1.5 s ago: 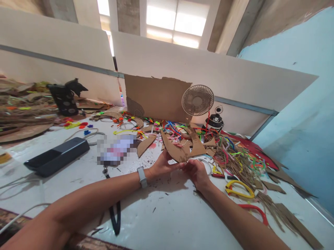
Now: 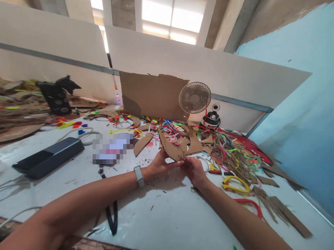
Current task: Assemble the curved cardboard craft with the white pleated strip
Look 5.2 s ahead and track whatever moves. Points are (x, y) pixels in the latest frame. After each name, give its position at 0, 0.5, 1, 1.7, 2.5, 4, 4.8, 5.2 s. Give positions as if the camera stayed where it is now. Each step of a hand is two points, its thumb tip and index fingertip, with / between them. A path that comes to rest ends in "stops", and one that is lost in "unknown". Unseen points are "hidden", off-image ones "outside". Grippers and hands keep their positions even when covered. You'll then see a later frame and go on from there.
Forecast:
curved cardboard piece with white pleated strip: (172, 150) (172, 151) (175, 156) (171, 150) (177, 148) stops
left hand: (181, 164)/(178, 145) (181, 165)/(180, 149) (181, 168)/(182, 154) (179, 163)/(176, 145) (169, 142)/(173, 141) (170, 145)/(175, 143) (171, 148)/(175, 143) (170, 148)/(175, 143)
right hand: (186, 158)/(184, 163) (186, 159)/(183, 165) (189, 155)/(184, 163) (186, 159)/(183, 162) (185, 161)/(181, 162) (185, 157)/(183, 149) (189, 157)/(187, 147) (189, 153)/(186, 147)

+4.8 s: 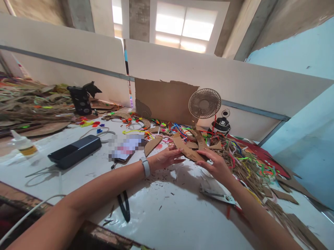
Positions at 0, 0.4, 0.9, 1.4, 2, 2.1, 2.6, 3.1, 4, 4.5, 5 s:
curved cardboard piece with white pleated strip: (188, 151) (187, 151) (186, 151) (186, 149) (174, 147) (176, 147) (173, 153) (175, 151) (178, 150) (175, 147) (179, 149)
left hand: (180, 151)/(184, 147) (180, 151)/(184, 147) (177, 148)/(182, 148) (178, 148)/(183, 148) (187, 163)/(191, 160) (187, 167)/(192, 165) (189, 166)/(190, 170) (184, 160)/(183, 165) (187, 154)/(185, 153) stops
right hand: (198, 161)/(196, 152) (198, 158)/(195, 152) (197, 157)/(194, 154) (200, 155)/(195, 155) (195, 157)/(184, 163) (196, 157)/(185, 163) (195, 158)/(188, 162) (196, 159)/(189, 161) (183, 170)/(186, 155) (182, 170)/(184, 157) (185, 169)/(185, 157)

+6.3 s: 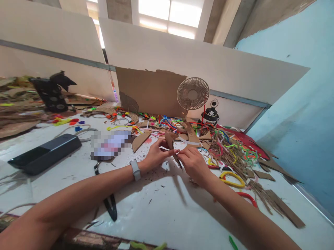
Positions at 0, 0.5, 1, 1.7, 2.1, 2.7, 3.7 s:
right hand: (179, 157)/(177, 157) (179, 157)/(177, 158) (179, 158)/(176, 159) (179, 161)/(176, 162) stops

